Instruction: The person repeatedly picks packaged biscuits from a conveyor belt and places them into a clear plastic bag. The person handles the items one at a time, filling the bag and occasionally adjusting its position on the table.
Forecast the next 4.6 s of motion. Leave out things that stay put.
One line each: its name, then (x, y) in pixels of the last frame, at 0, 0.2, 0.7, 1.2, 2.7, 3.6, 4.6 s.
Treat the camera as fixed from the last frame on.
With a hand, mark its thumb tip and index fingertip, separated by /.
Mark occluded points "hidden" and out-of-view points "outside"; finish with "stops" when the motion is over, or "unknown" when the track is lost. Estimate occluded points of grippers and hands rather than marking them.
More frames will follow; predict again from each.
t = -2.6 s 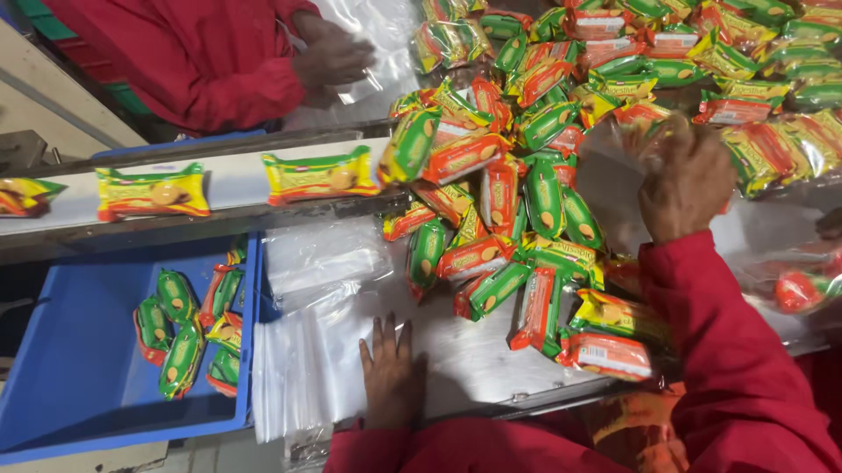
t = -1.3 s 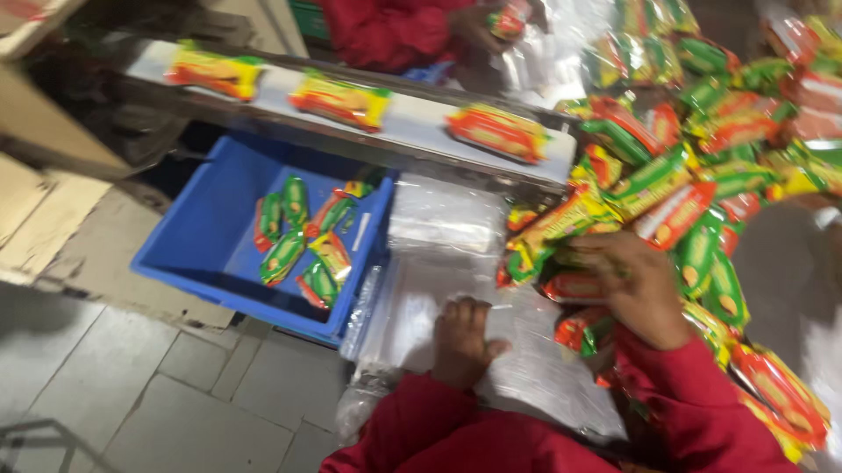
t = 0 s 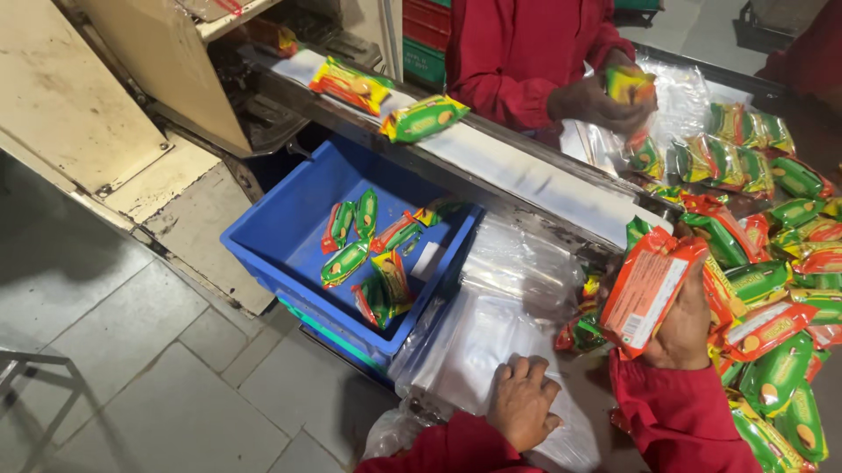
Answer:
red and green biscuit packet: (651, 289) (635, 291) (570, 349) (582, 364) outside hidden hidden
red and green biscuit packet: hidden hidden hidden hidden (673, 346) (618, 326) (650, 373)
left hand: (560, 424)/(551, 390) (567, 421)/(561, 382) (566, 366)/(573, 327) (569, 376)/(570, 340) (544, 433)/(536, 433) (567, 437)/(565, 400) (552, 452)/(542, 442)
right hand: (715, 256)/(662, 233) (699, 261)/(638, 237) (583, 342)/(586, 293) (616, 346)/(588, 322) (758, 325)/(738, 294) (626, 346)/(623, 328) (628, 388)/(652, 355)

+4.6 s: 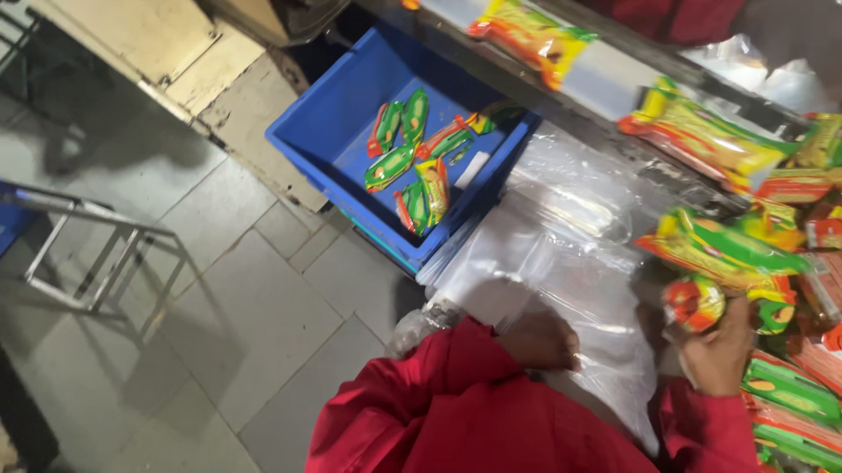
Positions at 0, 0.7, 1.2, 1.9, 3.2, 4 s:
red and green biscuit packet: (695, 305) (676, 309) (614, 323) (614, 323) (728, 354) (627, 338)
clear plastic bag: hidden (495, 265) (506, 266) (595, 299) (590, 352) (549, 331)
left hand: (571, 366)/(563, 356) (570, 341)/(557, 333) (574, 341)/(571, 332) (620, 421)/(625, 422) (579, 330)/(570, 329) (535, 316)/(548, 318)
right hand: (669, 320)/(708, 290) (668, 333)/(712, 304) (523, 253)/(552, 212) (627, 324)/(655, 334) (688, 387)/(731, 337) (583, 350)/(639, 328)

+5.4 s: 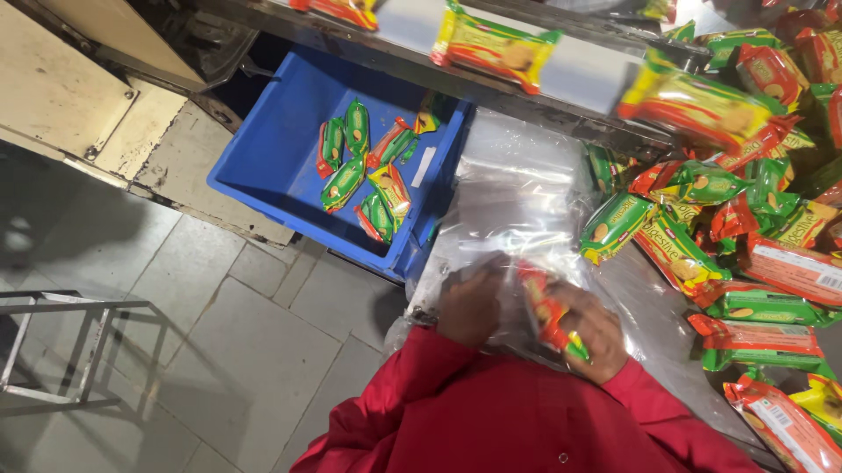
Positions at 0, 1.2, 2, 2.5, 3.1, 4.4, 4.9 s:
red and green biscuit packet: (553, 313) (536, 239) (547, 212) stops
red and green biscuit packet: hidden hidden hidden (768, 343) (656, 312) (532, 253) (532, 253)
red and green biscuit packet: hidden hidden hidden hidden (650, 218) (650, 218) (612, 261)
clear plastic bag: (520, 282) (519, 273) (549, 275) (562, 299) (558, 287) (532, 265) (536, 270)
left hand: (495, 299)/(505, 270) (436, 250)/(418, 268) (560, 358)/(575, 304) (536, 310)/(561, 281) (526, 308)/(531, 310) (515, 318)/(540, 276) (514, 322)/(539, 280)
right hand: (558, 340)/(562, 323) (539, 295)/(522, 265) (567, 356)/(559, 323) (664, 335)/(665, 299) (669, 292)/(666, 270) (587, 312)/(574, 285) (608, 294)/(631, 243)

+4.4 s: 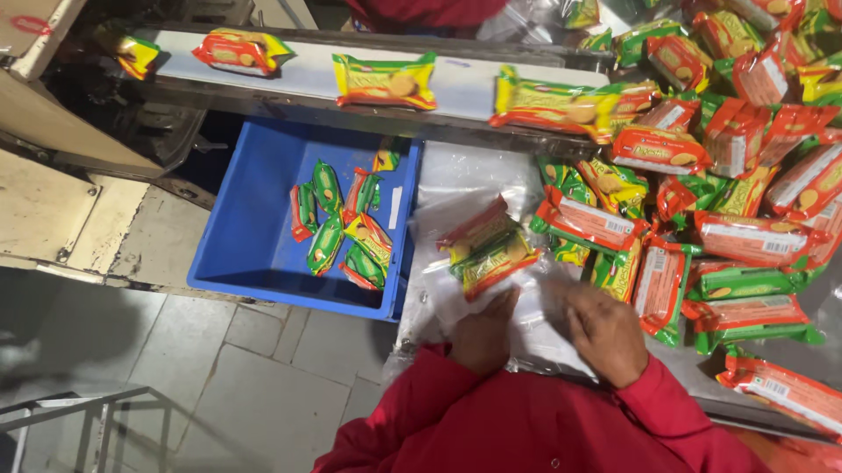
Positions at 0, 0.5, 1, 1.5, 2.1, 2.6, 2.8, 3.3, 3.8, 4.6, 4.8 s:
red and green biscuit packet: (476, 230) (476, 230) (476, 230) (476, 230) (498, 299) hidden hidden hidden hidden hidden hidden
red and green biscuit packet: (497, 263) (497, 263) (497, 263) (497, 263) (512, 304) hidden hidden hidden hidden hidden hidden
red and green biscuit packet: (588, 221) (572, 260) (553, 279) (539, 328) (552, 317) hidden hidden hidden hidden hidden hidden
clear plastic bag: (507, 276) (513, 279) (510, 279) (499, 271) (515, 302) outside hidden hidden hidden hidden hidden
red and green biscuit packet: hidden hidden hidden hidden hidden hidden hidden (600, 202) (573, 187) (567, 205) (563, 319)
clear plastic bag: hidden hidden hidden hidden hidden (541, 310) (541, 310) (541, 310) (541, 315) (540, 302) (523, 314)
left hand: (502, 330)/(517, 285) (504, 334)/(518, 289) (505, 336)/(526, 307) (521, 333)/(537, 283) (557, 391)/(561, 392) (506, 320)/(521, 289) (534, 329)/(538, 312) (512, 315)/(504, 312) (524, 321)/(514, 319) (522, 328)/(510, 322) (533, 308)/(535, 301)
right hand: (566, 312)/(547, 288) (580, 290)/(590, 238) (546, 299)/(549, 264) (524, 322)/(526, 305) (536, 327)/(551, 286) outside (789, 223)/(793, 216) (563, 250)/(550, 218) (568, 246)/(546, 221) (558, 225)/(571, 176) (568, 321)/(565, 291)

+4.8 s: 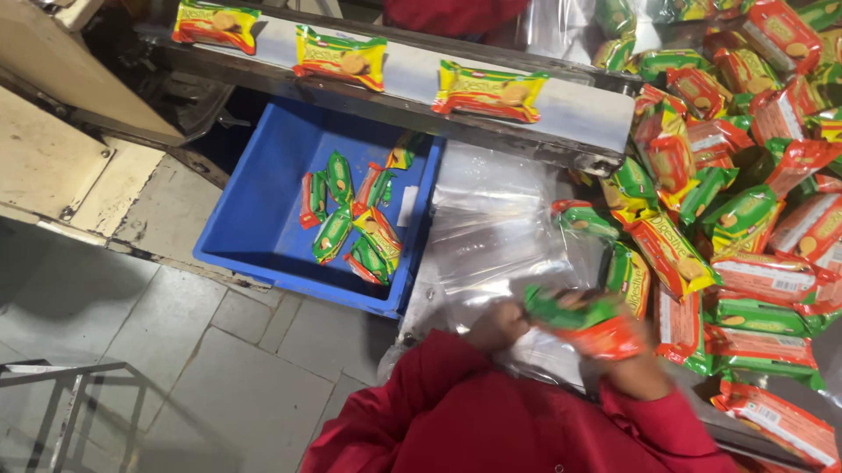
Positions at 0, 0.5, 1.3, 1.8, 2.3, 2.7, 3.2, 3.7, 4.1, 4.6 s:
red and green biscuit packet: (583, 322) (570, 326) (565, 265) (565, 265) (565, 265) (565, 265) (565, 265) (565, 265) (609, 292) hidden
red and green biscuit packet: (671, 254) (671, 254) (656, 246) (582, 324) (555, 283) (555, 283) (555, 283) (555, 283) (575, 311) hidden
red and green biscuit packet: (626, 280) (626, 280) (626, 280) (626, 280) (626, 280) (615, 290) (612, 334) (565, 316) (599, 336) hidden
clear plastic bag: (526, 322) (523, 308) (558, 303) (550, 302) (546, 292) (536, 277) (549, 284) (557, 285) (567, 314) outside
left hand: (535, 318)/(537, 311) (509, 329)/(523, 300) (521, 356)/(542, 316) (523, 332)/(539, 284) (526, 345)/(556, 314) (524, 338)/(554, 326) (535, 334)/(556, 278) (544, 324)/(567, 310) (573, 423)/(583, 426) (527, 322)/(532, 302)
right hand: (573, 332)/(572, 301) (555, 335)/(579, 300) (646, 272)/(657, 224) (596, 337)/(585, 323) (597, 333)/(590, 318) (631, 292)/(611, 271) (609, 350)/(635, 308) (560, 343)/(556, 316) (574, 345)/(596, 312) outside

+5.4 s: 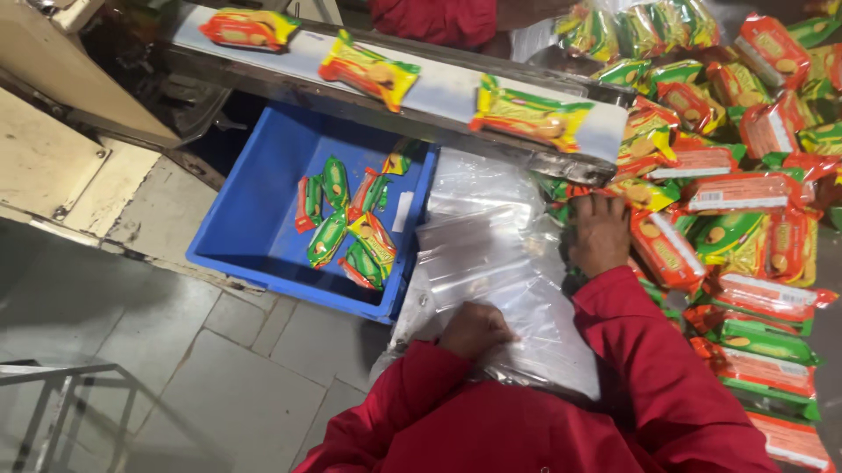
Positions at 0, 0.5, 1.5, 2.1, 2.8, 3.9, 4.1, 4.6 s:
red and green biscuit packet: (585, 210) (562, 291) (544, 317) (536, 336) (513, 297) (531, 283) stops
red and green biscuit packet: hidden hidden (586, 254) (586, 254) (586, 254) (546, 342) (586, 315) (548, 295)
clear plastic bag: (520, 315) (495, 287) (502, 308) (501, 304) (512, 311) (519, 283) (518, 286) (544, 281)
left hand: (509, 333)/(498, 335) (511, 341)/(493, 332) (484, 316)/(484, 294) (488, 337)/(498, 331) (493, 349)/(518, 314) (517, 340)/(543, 288) (523, 342)/(542, 277) (536, 357)/(557, 310)
right hand: (572, 235)/(577, 206) (579, 289)/(574, 255) (531, 328)/(548, 300) (526, 341)/(537, 316) (566, 312)/(542, 292) (530, 342)/(537, 322) (570, 334)/(598, 298) (550, 341)/(537, 313)

